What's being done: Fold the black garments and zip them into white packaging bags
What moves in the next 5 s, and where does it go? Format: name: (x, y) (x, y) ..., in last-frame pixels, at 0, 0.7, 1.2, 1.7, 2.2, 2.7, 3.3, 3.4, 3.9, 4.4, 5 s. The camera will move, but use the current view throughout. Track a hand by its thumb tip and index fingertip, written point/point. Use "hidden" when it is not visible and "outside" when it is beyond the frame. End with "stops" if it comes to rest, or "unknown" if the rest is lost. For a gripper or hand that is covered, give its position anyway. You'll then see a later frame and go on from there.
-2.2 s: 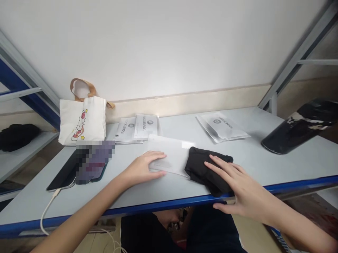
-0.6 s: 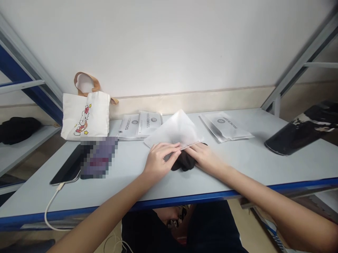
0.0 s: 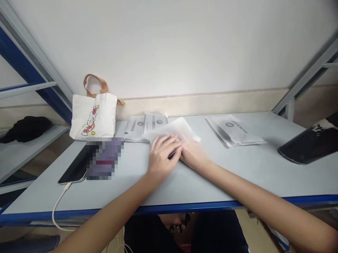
folded black garment: (177, 144) (176, 140) (181, 136) (175, 137) (170, 141) (171, 140) (171, 137) (172, 135) (174, 138) (178, 142) (181, 138)
frosted white zip bag: (175, 134) (177, 130) (183, 134) (176, 138) (171, 137) (168, 136) (168, 135) (168, 135) (170, 136) (176, 139) (178, 139)
left hand: (179, 149)/(182, 143) (169, 142)/(166, 148) (177, 150)/(167, 136) (179, 152)/(170, 138) (154, 141)/(151, 133) (152, 142)/(148, 134) (178, 149)/(184, 140) (182, 146)/(187, 141) (175, 141)/(180, 124) (177, 139)/(182, 125) (191, 150)/(197, 146)
right hand: (177, 147)/(169, 138) (185, 146)/(171, 132) (188, 137)/(184, 121) (177, 139)/(172, 129) (179, 147)/(172, 145) (184, 140)/(188, 139) (194, 149)/(193, 147) (195, 147)/(194, 147) (198, 145)/(194, 145) (200, 147)/(194, 145) (202, 149)/(195, 146)

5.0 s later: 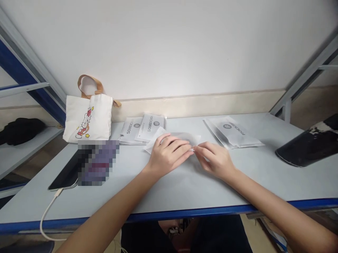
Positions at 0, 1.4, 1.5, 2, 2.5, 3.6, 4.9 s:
folded black garment: (177, 141) (197, 138) (181, 124) (168, 127) stops
frosted white zip bag: (174, 142) (198, 143) (182, 128) (169, 131) stops
frosted white zip bag with logo: (232, 131) (232, 131) (232, 131) (232, 131) (235, 131) (185, 152) (207, 142)
black balaclava-like garment: hidden hidden hidden hidden hidden (186, 151) (206, 145)
left hand: (187, 154)/(193, 150) (177, 143)/(188, 135) (163, 134)/(177, 125) (176, 147)/(174, 133) (173, 140)/(167, 129) (169, 133)/(168, 127) (174, 137)/(175, 136)
right hand: (199, 152)/(191, 150) (228, 127)/(230, 124) (225, 127)/(229, 120) (214, 132)/(215, 125) (230, 142)/(226, 136) (215, 136)/(212, 137) (242, 136)/(239, 135)

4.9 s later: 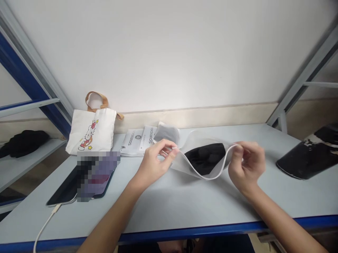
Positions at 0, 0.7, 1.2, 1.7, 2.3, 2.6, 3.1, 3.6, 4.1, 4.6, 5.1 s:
frosted white zip bag with logo: (204, 155) (220, 184) (258, 158) (230, 157) stops
black balaclava-like garment: (205, 157) (215, 179) (176, 144) (179, 176) (179, 189) (178, 186) (188, 188) (189, 202) (188, 210) (191, 207) (188, 204)
left hand: (174, 149)/(175, 148) (221, 189)/(221, 177) (171, 146)/(171, 140) (170, 174)/(162, 155) (161, 175)/(162, 159) (161, 181)/(156, 157) (151, 185)/(155, 164) (149, 167)/(152, 161) (177, 209)/(177, 176) (154, 175)/(157, 155) (168, 194)/(169, 169)
right hand: (238, 148)/(235, 147) (254, 196)/(247, 192) (253, 159)/(265, 167) (194, 190)/(186, 158) (199, 188)/(186, 167) (194, 182)/(186, 180) (223, 177)/(213, 170) (240, 252)/(232, 244) (211, 173)/(206, 159) (190, 196)/(187, 169) (185, 192)/(181, 166)

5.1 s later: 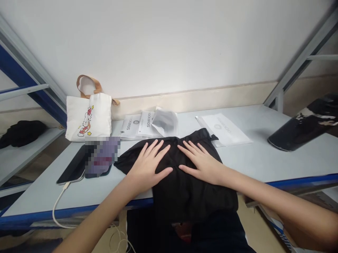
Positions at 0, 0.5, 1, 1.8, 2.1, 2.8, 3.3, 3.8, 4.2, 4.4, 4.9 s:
black balaclava-like garment: (185, 176) (184, 172) (182, 170) (190, 172) (192, 172) (190, 167) (193, 175) (190, 172) (184, 166) (182, 165) (183, 159)
left hand: (167, 168)/(168, 148) (165, 165)/(162, 145) (124, 187)/(140, 174) (173, 156)/(176, 135) (180, 159)/(180, 147) (145, 139)/(150, 128) (148, 166)/(159, 157) (167, 172)/(167, 150) (160, 207)/(167, 182) (151, 192)/(157, 188) (165, 184)/(169, 163)
right hand: (182, 167)/(179, 146) (180, 156)/(180, 139) (176, 164)/(172, 145) (173, 179)/(170, 168) (214, 144)/(204, 131) (213, 133)/(207, 132) (221, 149)/(214, 149) (202, 164)/(194, 148) (223, 199)/(209, 175) (231, 185)/(221, 178) (213, 149)/(207, 145)

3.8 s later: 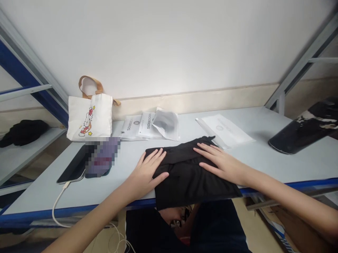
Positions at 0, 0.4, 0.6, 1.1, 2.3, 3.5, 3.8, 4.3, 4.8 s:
frosted white zip bag with logo: (225, 131) (225, 131) (225, 131) (225, 131) (225, 131) (225, 131) (225, 131) (224, 125) (192, 127)
black balaclava-like garment: (189, 173) (184, 166) (181, 165) (183, 159) (176, 152) (191, 149) (181, 158) (165, 165) (161, 173)
left hand: (166, 172)/(167, 150) (159, 207)/(167, 182) (150, 192)/(156, 187) (164, 184)/(169, 163) (152, 158)/(143, 142) (204, 156)/(211, 141) (177, 174)/(199, 164) (181, 179)/(186, 162) (164, 201)/(178, 182)
right hand: (202, 165)/(194, 148) (222, 200)/(208, 175) (230, 186)/(220, 179) (213, 150)/(207, 146) (169, 174)/(172, 145) (175, 182)/(171, 164) (214, 152)/(206, 143) (217, 126)/(213, 125) (197, 132)/(193, 131)

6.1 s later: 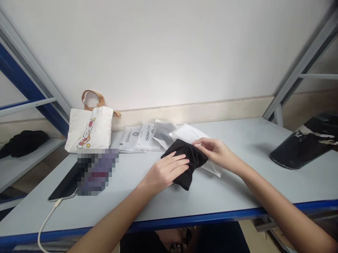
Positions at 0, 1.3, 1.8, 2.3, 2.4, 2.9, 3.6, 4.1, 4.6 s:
frosted white zip bag with logo: (195, 146) (192, 185) (194, 185) (195, 184) (195, 183) (203, 172) (205, 174) (201, 170) (201, 167)
black balaclava-like garment: (185, 162) (190, 183) (191, 184) (192, 185) (195, 185) (201, 173) (206, 178) (198, 171) (198, 169)
left hand: (181, 171)/(191, 169) (172, 179)/(187, 180) unknown
right hand: (196, 145)/(192, 147) (170, 179)/(163, 181) (191, 184)/(177, 183) (188, 188)/(173, 171) (194, 187)/(180, 169) (213, 184)/(203, 184) (199, 199)/(186, 190) (248, 178)/(244, 172) (215, 169)/(212, 157)

